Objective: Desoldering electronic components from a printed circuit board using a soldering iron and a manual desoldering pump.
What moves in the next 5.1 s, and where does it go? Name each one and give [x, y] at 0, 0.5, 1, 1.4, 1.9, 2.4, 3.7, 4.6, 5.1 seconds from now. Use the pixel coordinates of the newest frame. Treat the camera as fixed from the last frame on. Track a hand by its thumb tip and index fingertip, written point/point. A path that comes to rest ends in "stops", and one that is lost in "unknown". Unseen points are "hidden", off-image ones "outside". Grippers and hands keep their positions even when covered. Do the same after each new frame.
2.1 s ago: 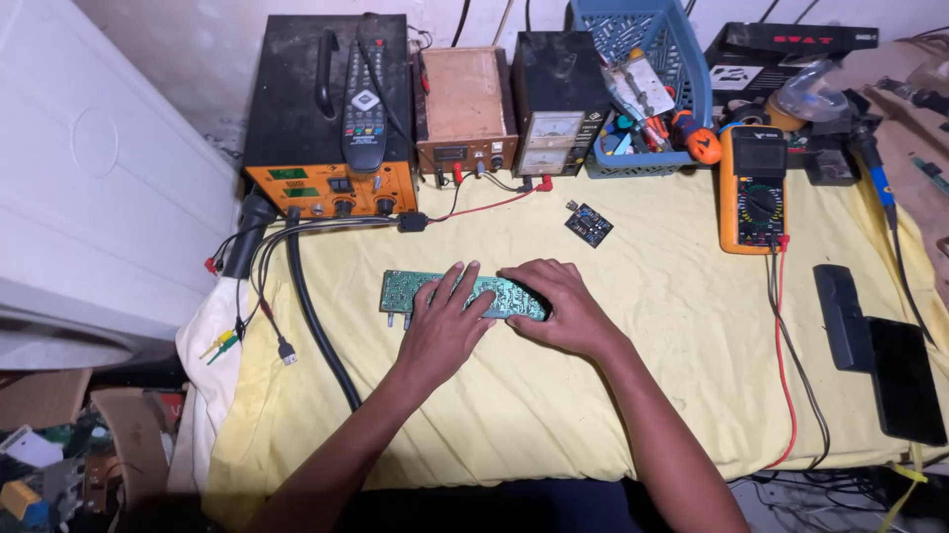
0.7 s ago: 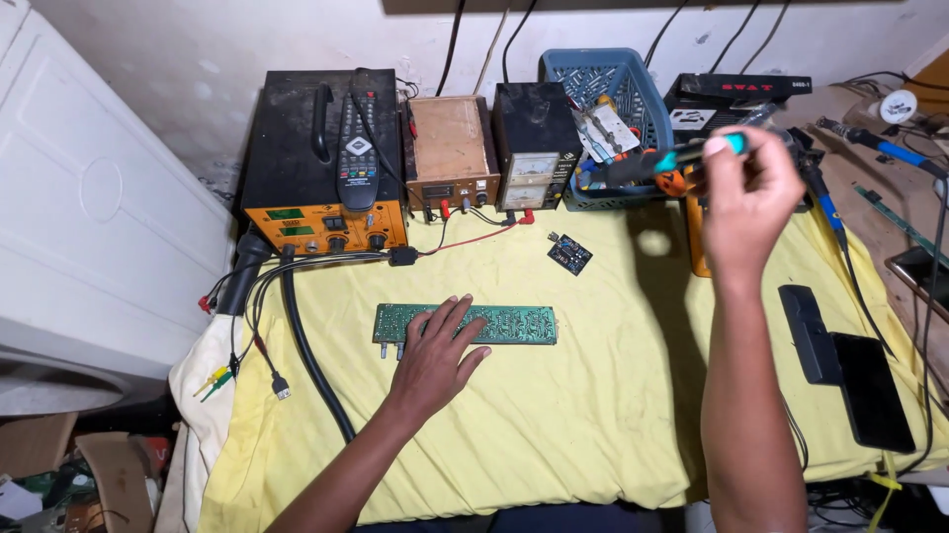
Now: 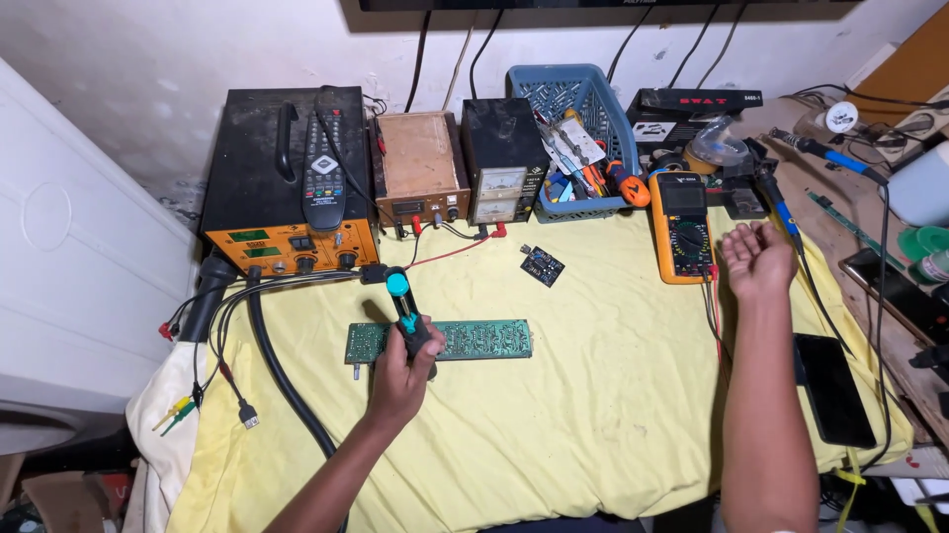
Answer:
long green and red circuit board: [440, 341] [440, 341] [440, 341] [440, 341] [440, 341] [440, 341] [451, 339] [436, 336] [416, 372]
black and teal desoldering pump: [411, 318] [408, 328] [412, 326] [409, 325] [408, 326] [351, 310] [406, 336] [410, 319] [452, 339]
blue-handled soldering iron: [830, 154] [830, 154] [830, 154] [836, 156] [889, 143] hidden [582, 324] [545, 336] [540, 354]
blue and black soldering iron: [783, 212] [810, 189] [789, 182] [787, 190] stops
left hand: [431, 343]/[435, 333] [429, 346]/[429, 325] [433, 344]/[434, 327] [433, 344]/[434, 326] [432, 345]/[433, 327] [366, 320]/[377, 305] [395, 360]/[389, 342] [390, 347]/[395, 321] [493, 367]/[478, 361]
right hand: [767, 229]/[755, 225] [852, 194]/[841, 206] [813, 192]/[786, 196] [833, 175]/[832, 161] [901, 131]/[878, 135] [860, 353]/[811, 314] [564, 333]/[559, 299] [521, 334]/[519, 325] [534, 373]/[536, 315]

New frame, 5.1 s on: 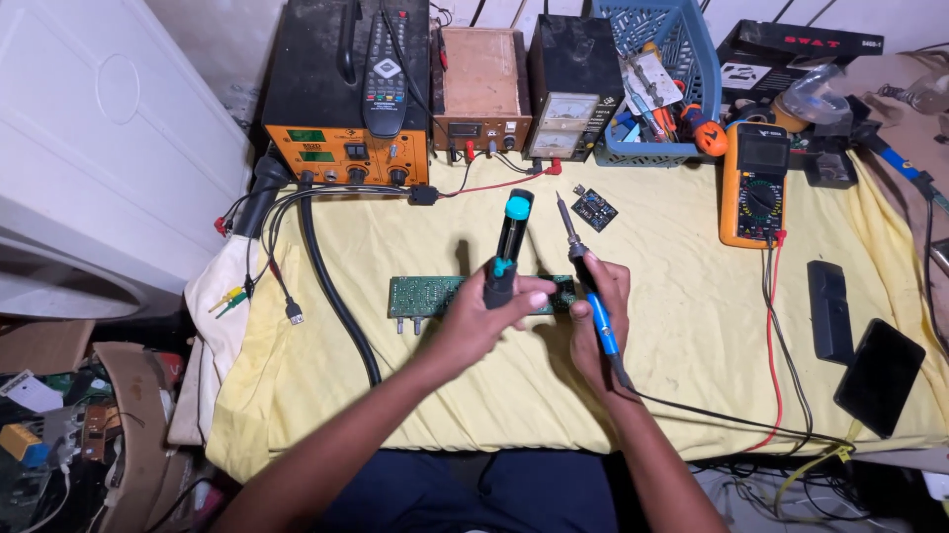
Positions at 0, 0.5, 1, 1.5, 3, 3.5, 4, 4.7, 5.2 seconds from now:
black and teal desoldering pump: [503, 264] [516, 248] [505, 254] [505, 259] [491, 250] [495, 248] [498, 247] [504, 202] [444, 297]
blue-handled soldering iron: [590, 290] [572, 277] [555, 278] [555, 280] [546, 265] [546, 265] [546, 266] [564, 253] [548, 294]
left hand: [542, 295]/[525, 290] [564, 265]/[547, 265] [550, 271]/[531, 271] [549, 277]/[529, 278] [531, 265]/[512, 266] [533, 260]/[513, 261] [537, 259]/[518, 258] [543, 248]/[524, 243] [429, 321]/[433, 290]
right hand: [582, 308]/[591, 251] [547, 403]/[563, 331] [867, 384]/[905, 404] [850, 382]/[872, 397] unknown

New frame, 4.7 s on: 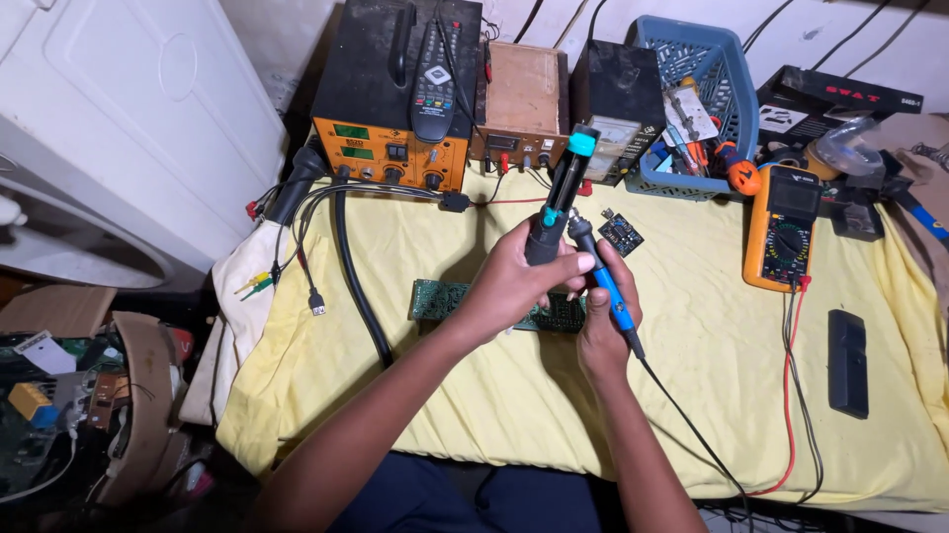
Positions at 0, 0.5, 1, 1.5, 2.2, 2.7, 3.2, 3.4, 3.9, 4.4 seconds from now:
long green and red circuit board: [513, 312] [479, 308] [503, 276] [503, 271] [513, 268] [510, 269] [522, 293] [526, 300] [514, 301] [514, 301]
black and teal desoldering pump: [552, 216] [471, 303] [475, 239] [473, 226] [478, 221] [478, 220] [477, 266] [474, 285] [460, 214] [517, 234]
blue-handled soldering iron: [601, 272] [574, 312] [605, 285] [599, 285] [628, 281] [631, 281] [633, 283] [634, 283] [658, 314] [645, 349]
left hand: [586, 266]/[566, 259] [453, 325]/[461, 295] [463, 259]/[472, 241] [464, 252]/[473, 229] [466, 247]/[473, 225] [467, 244]/[472, 226] [461, 284]/[461, 268] [460, 304]/[459, 285] [502, 230]/[487, 237] [526, 266]/[519, 255]
right hand: [605, 292]/[609, 246] [547, 337]/[557, 320] [577, 286]/[580, 286] [582, 294]/[577, 276] [607, 295]/[635, 252] [610, 293]/[638, 251] [613, 293]/[637, 252] [616, 294]/[636, 253] [637, 298]/[643, 288] [629, 330]/[629, 320]

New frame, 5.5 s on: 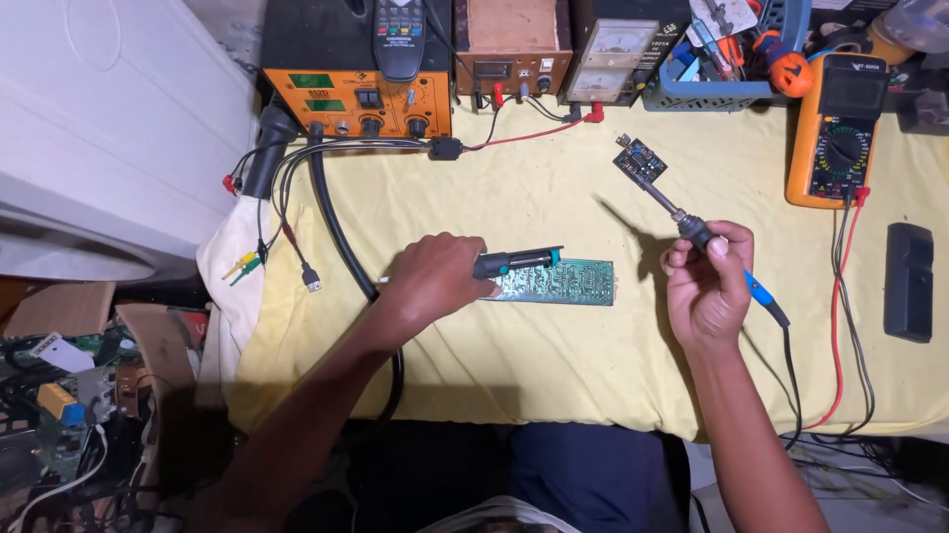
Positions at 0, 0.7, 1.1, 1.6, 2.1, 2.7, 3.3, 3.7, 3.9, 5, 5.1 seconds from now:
long green and red circuit board: [519, 283] [519, 283] [510, 247] [512, 269] [518, 283] [525, 263] [520, 305] [516, 316] [515, 314] [540, 276] [541, 275]
black and teal desoldering pump: [494, 265] [534, 252] [509, 192] [459, 237] [496, 236] [485, 250] [486, 315] [480, 339] [482, 335] [490, 240] [488, 220]
blue-handled soldering iron: [722, 256] [737, 305] [750, 303] [741, 296] [747, 298] [749, 299] [748, 295] [745, 293] [746, 292] [655, 316] [642, 320]
left hand: [488, 291]/[480, 267] [526, 276]/[528, 263] [521, 234]/[508, 222] [494, 253]/[484, 256] [464, 254]/[508, 215] [477, 276]/[476, 244] [467, 295]/[473, 296] [473, 314]/[465, 319] [469, 309]/[466, 315] [492, 269]/[489, 248] [496, 248]/[488, 227]
right hand: [717, 244]/[715, 227] [737, 288]/[734, 275] [751, 287]/[749, 281] [739, 285]/[740, 282] [747, 285]/[748, 281] [751, 283]/[752, 282] [744, 277]/[751, 275] [743, 277]/[749, 273] [744, 279]/[750, 274] [633, 301]/[644, 292] [617, 304]/[626, 296]

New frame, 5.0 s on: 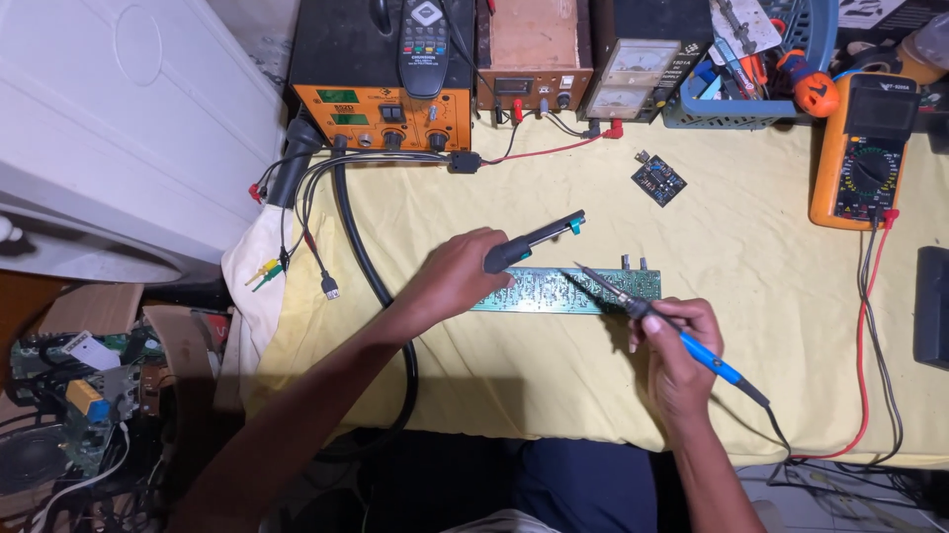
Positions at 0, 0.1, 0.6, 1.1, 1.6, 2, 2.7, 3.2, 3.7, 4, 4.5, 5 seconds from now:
long green and red circuit board: [558, 290] [559, 289] [559, 289] [561, 294] [554, 226] stops
black and teal desoldering pump: [509, 253] [508, 234] [464, 194] [519, 269] [511, 206] [496, 125] [472, 153] [485, 150] [439, 143] [432, 133] [455, 121] [467, 157]
blue-handled soldering iron: [675, 335] [661, 338] [646, 339] [733, 275] [690, 242] [653, 258] [643, 259] [645, 258] [659, 256] [660, 256] [657, 255] [646, 257]
left hand: [511, 283]/[508, 262] [514, 262]/[507, 241] [488, 205]/[483, 177] [516, 319]/[510, 268] [517, 249]/[503, 201] [522, 135]/[523, 115] [484, 152]/[491, 140] [480, 147]/[510, 139] [365, 93]/[460, 160] [385, 87]/[451, 145] [480, 120]/[460, 87] [488, 152]/[475, 133]
right hand: [652, 319]/[664, 310] [636, 322]/[645, 313] [619, 323]/[626, 317] [727, 254]/[729, 244] [675, 219]/[678, 214] [632, 243]/[635, 238] [618, 249]/[621, 242] [622, 245]/[625, 240] [640, 242]/[641, 237] [642, 243]/[643, 237] [638, 244]/[640, 238] [622, 246]/[625, 241]

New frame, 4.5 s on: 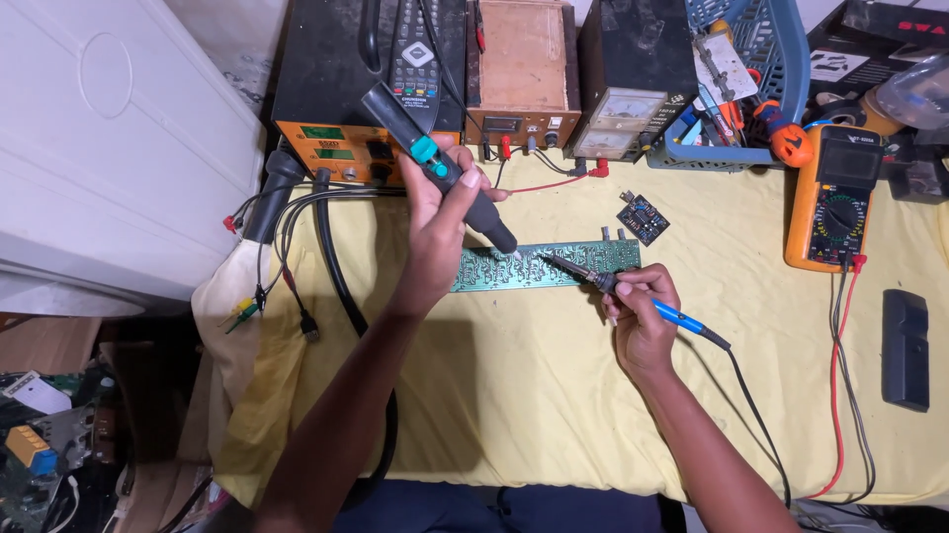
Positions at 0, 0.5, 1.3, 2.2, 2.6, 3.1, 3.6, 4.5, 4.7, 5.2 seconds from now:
black and teal desoldering pump: [443, 173] [454, 204] [452, 203] [452, 203] [456, 200] [469, 200] [474, 203] [324, 162] [141, 158] [297, 139]
blue-handled soldering iron: [641, 299] [630, 301] [623, 300] [621, 301] [620, 300] [620, 299] [621, 300] [654, 291] [655, 290] [645, 295]
left hand: [470, 174]/[449, 138] [475, 200]/[462, 179] [474, 198]/[462, 185] [475, 198]/[462, 184] [464, 198]/[469, 184] [477, 197]/[486, 186] [487, 203]/[496, 193] [227, 151]/[344, 154] outside/[156, 166] [355, 150]/[314, 110]
right hand: [622, 287]/[624, 281] [606, 289]/[609, 284] [599, 288]/[603, 281] [596, 291]/[600, 283] [597, 289]/[600, 284] [597, 289]/[601, 284] [598, 289]/[601, 284] [635, 275]/[641, 277] [635, 276]/[641, 277] [625, 282]/[633, 282]

